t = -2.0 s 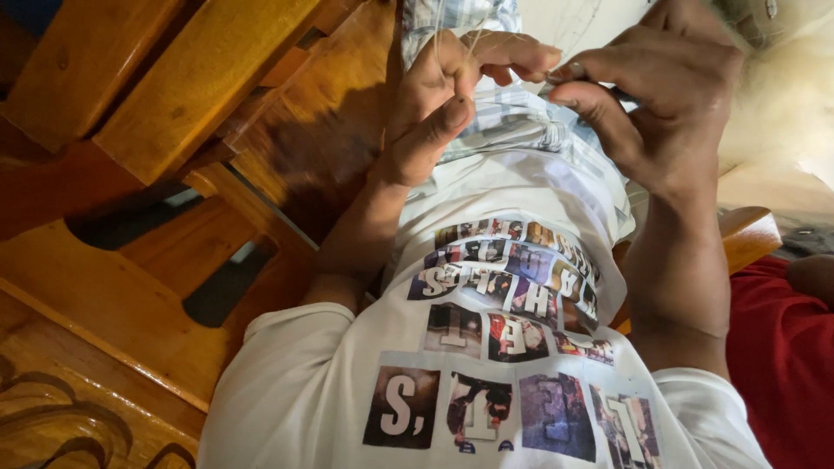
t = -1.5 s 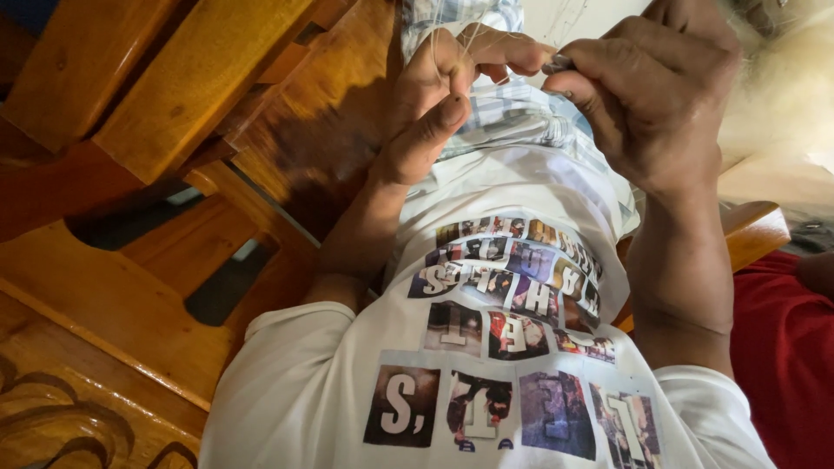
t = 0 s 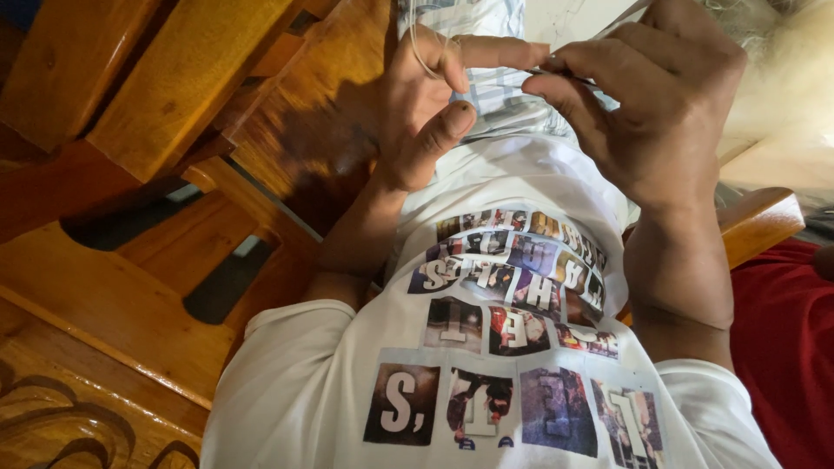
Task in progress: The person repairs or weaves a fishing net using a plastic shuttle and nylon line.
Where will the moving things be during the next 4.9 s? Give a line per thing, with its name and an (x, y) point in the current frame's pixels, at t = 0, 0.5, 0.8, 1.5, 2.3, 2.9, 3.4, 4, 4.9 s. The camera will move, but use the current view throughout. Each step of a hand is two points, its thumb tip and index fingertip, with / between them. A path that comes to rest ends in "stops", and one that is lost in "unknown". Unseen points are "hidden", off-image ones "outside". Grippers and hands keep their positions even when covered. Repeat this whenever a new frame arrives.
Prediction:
blue-handled scissors: (605, 98) (604, 97) (603, 96) (602, 95) (630, 86) (625, 65) (622, 112) (634, 115) (627, 107)
white nylon net line: (429, 68) (431, 69) (433, 66) (488, 16) (485, 13) (476, 51) (489, 66) (492, 50) (454, 56)
left hand: (470, 119)/(460, 84) (465, 118)/(462, 87) (467, 112)/(465, 81) (482, 23)/outside (504, 33)/(502, 15) (532, 93)/(508, 62) (534, 92)/(521, 68) (531, 79)/(505, 48) (543, 81)/(491, 63)
right hand: (516, 70)/(553, 68) (517, 74)/(549, 62) (529, 56)/(553, 54) (661, 28)/(634, 48) (707, 6)/(683, 32) (732, 12)/(700, 6) (558, 101)/(580, 65) (591, 53)/(602, 59) (603, 74)/(612, 9)

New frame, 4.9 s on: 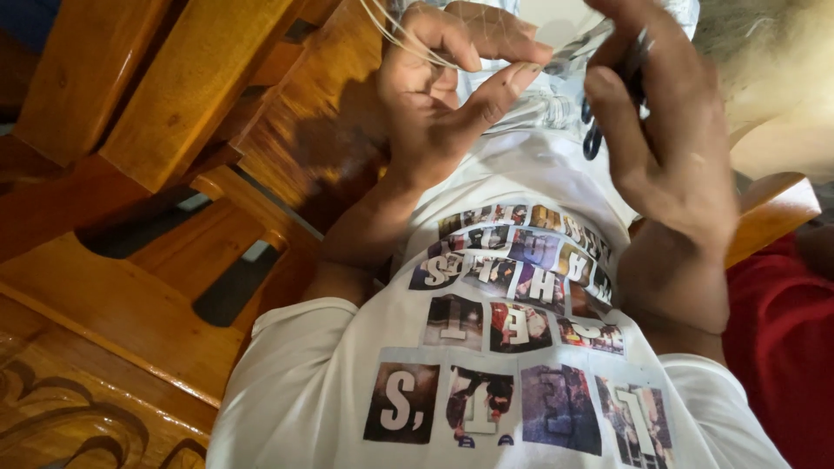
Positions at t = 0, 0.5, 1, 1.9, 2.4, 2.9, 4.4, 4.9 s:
blue-handled scissors: (612, 102) (566, 143) (565, 157) (589, 166) (577, 129) (581, 121) hidden hidden
white nylon net line: (437, 60) (440, 69) (450, 67) (458, 80) (441, 56) (470, 42) outside outside
left hand: (526, 80)/(472, 65) (514, 93)/(462, 68) (520, 103)/(467, 73) (523, 110)/(478, 83) (479, 72)/(446, 47) (452, 41)/(455, 20) outside outside
right hand: (587, 71)/(591, 6) (542, 142)/(552, 119) (528, 131)/(540, 116) (534, 120)/(536, 119) (575, 58)/(567, 44) (576, 49)/(574, 50) (502, 91)/(497, 90) (433, 158)/(432, 156)

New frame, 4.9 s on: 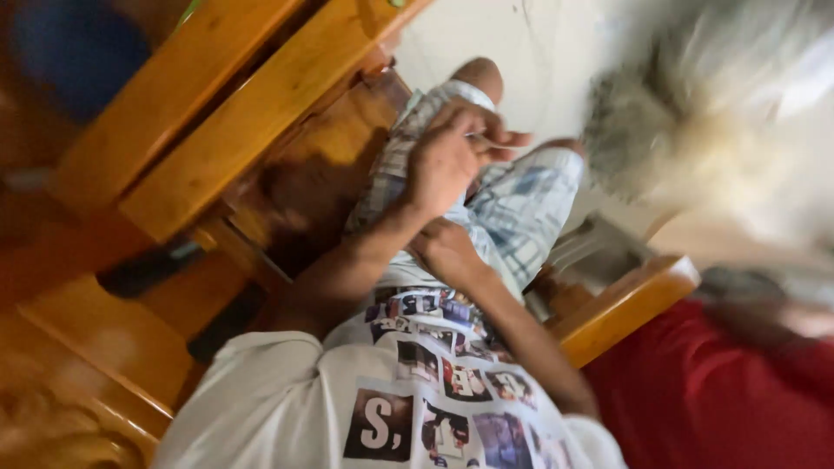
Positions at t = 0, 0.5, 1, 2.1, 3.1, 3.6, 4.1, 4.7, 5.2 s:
blue plastic netting shuttle: hidden hidden (604, 172) (650, 168) (708, 166) (660, 181) (673, 180) (585, 189) (618, 209)
white nylon net line: (490, 143) (510, 104) (525, 152) (552, 165) (508, 151) (516, 139) (488, 119) (477, 118) (457, 137)
small yellow-green net float: hidden outside outside outside (511, 10) (463, 71) (465, 35) (446, 10) (413, 19)
left hand: (468, 122)/(481, 127) (494, 81)/(509, 88) (504, 125)/(508, 128) (590, 198)/(567, 160) (572, 172)/(528, 145) (609, 164)/(565, 135) (579, 158)/(532, 130) (572, 175)/(538, 154) (552, 178)/(508, 158)
right hand: (418, 245)/(417, 243) (587, 205)/(557, 170) (621, 176)/(570, 146) (626, 182)/(613, 162) (789, 169)/(755, 138) (713, 157)/(666, 162) (713, 160)/(672, 129) (583, 195)/(567, 190) (595, 218)/(573, 197)

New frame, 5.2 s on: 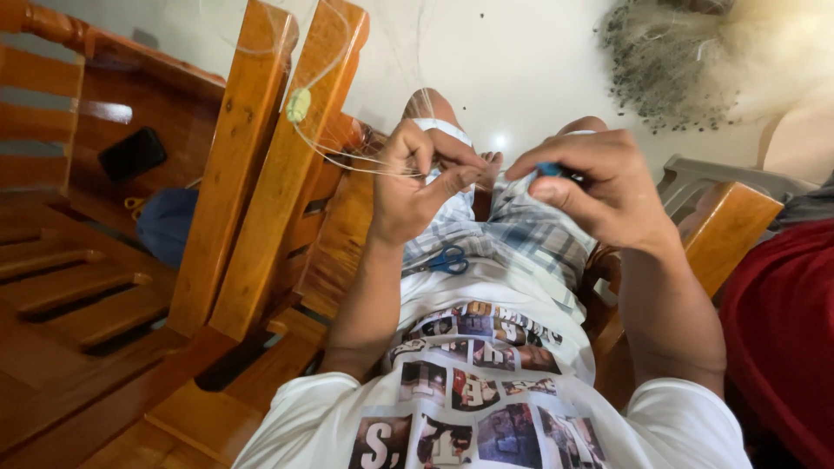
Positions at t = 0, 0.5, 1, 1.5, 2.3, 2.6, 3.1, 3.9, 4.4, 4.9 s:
blue plastic netting shuttle: (554, 171) (605, 117) (540, 139) (513, 103) (490, 145) (515, 133) (516, 132) (523, 132) (549, 128) (480, 167)
white nylon net line: (380, 169) (415, 162) (409, 170) (338, 178) (359, 151) (448, 170) (365, 157) (362, 154) (371, 172) (376, 168)
small yellow-green net float: (298, 104) (317, 95) (305, 123) (294, 116) (272, 102) (348, 66) (304, 125) (282, 91) hidden hidden
left hand: (483, 167)/(436, 167) (494, 160)/(457, 160) (475, 164)/(443, 163) (398, 177)/(377, 178) (475, 171)/(422, 145) (498, 175)/(453, 155) (461, 148)/(411, 146) (429, 149)/(392, 150) (360, 176)/(361, 164) (403, 176)/(392, 166)
right hand: (529, 188)/(511, 177) (623, 117)/(577, 114) (508, 151)/(508, 136) (512, 91)/(479, 94) (479, 151)/(442, 134) (526, 119)/(486, 108) (492, 138)/(472, 122) (473, 132)/(475, 129) (501, 135)/(506, 130) (436, 163)/(437, 160)

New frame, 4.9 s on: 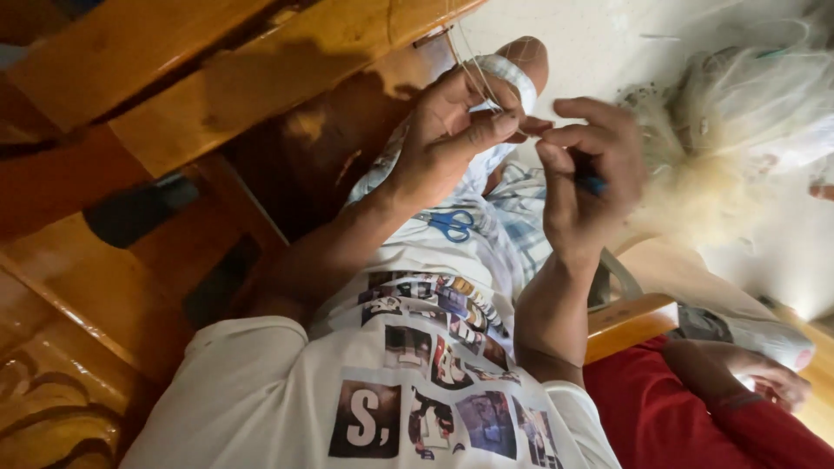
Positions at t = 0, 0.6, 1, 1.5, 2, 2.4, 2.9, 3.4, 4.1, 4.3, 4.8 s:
blue plastic netting shuttle: (589, 180) (570, 170) (570, 173) (568, 170) (591, 110) (582, 130) (546, 132) (545, 134) (549, 138) (550, 146) (557, 154)
white nylon net line: (485, 94) (478, 102) (475, 113) (473, 95) (443, 70) (415, 57) (423, 78) (461, 101) (476, 93) (489, 96) (497, 89)
left hand: (508, 127)/(507, 108) (470, 90)/(467, 77) (472, 103)/(479, 101) (480, 116)/(443, 104) (461, 88)/(464, 60) (444, 72)/(448, 47) (460, 99)/(427, 85) (444, 89)/(443, 82) (468, 102)/(455, 78) (478, 81)/(477, 70) (492, 93)/(466, 81)
right hand: (542, 139)/(551, 139) (536, 131)/(534, 134) (528, 127)/(538, 131) (524, 121)/(529, 125) (581, 90)/(578, 86) (558, 111)/(564, 102) (507, 118)/(507, 110) (509, 115)/(510, 107) (509, 121)/(509, 110) (488, 124)/(497, 117) (498, 122)/(507, 116)

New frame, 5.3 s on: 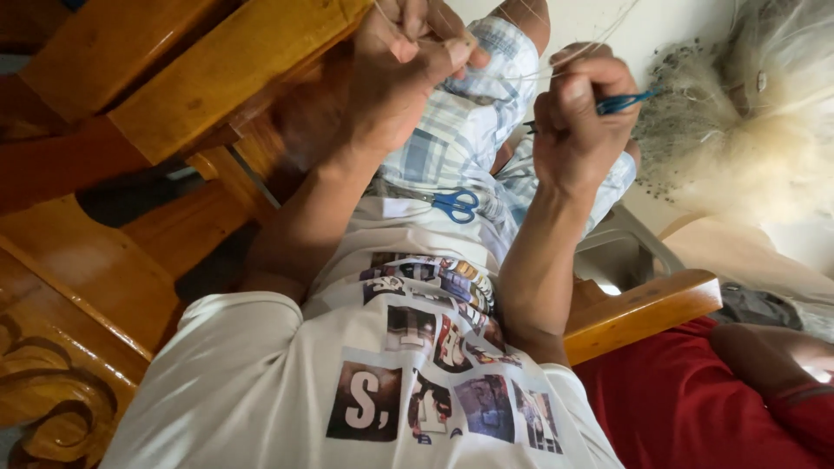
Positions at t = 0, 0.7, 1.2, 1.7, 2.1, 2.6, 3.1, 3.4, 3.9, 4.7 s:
blue plastic netting shuttle: (597, 108) (563, 101) (532, 124) (547, 117) (555, 123) (564, 127) (580, 128) (583, 127) (595, 124) (618, 133)
white nylon net line: (502, 76) (460, 85) (442, 56) (456, 46) (477, 53) (507, 52) (529, 60) (538, 61) (545, 67) (530, 53)
left hand: (463, 56)/(415, 46) (442, 52)/(399, 36) (457, 84)/outside (469, 71)/(431, 3) (494, 82)/(449, 16) (522, 76)/(491, 10) (508, 55)/(524, 45) (501, 42)/(530, 39) (520, 51)/(542, 47) (594, 57)/(573, 77)
right hand: (574, 80)/(576, 72) (541, 87)/(544, 75) (509, 95)/(513, 82) (556, 86)/(551, 70) (575, 92)/(570, 84) (595, 94)/(587, 87) (610, 94)/(604, 82) (613, 95)/(608, 84) (608, 88)/(603, 73) (584, 101)/(589, 93)

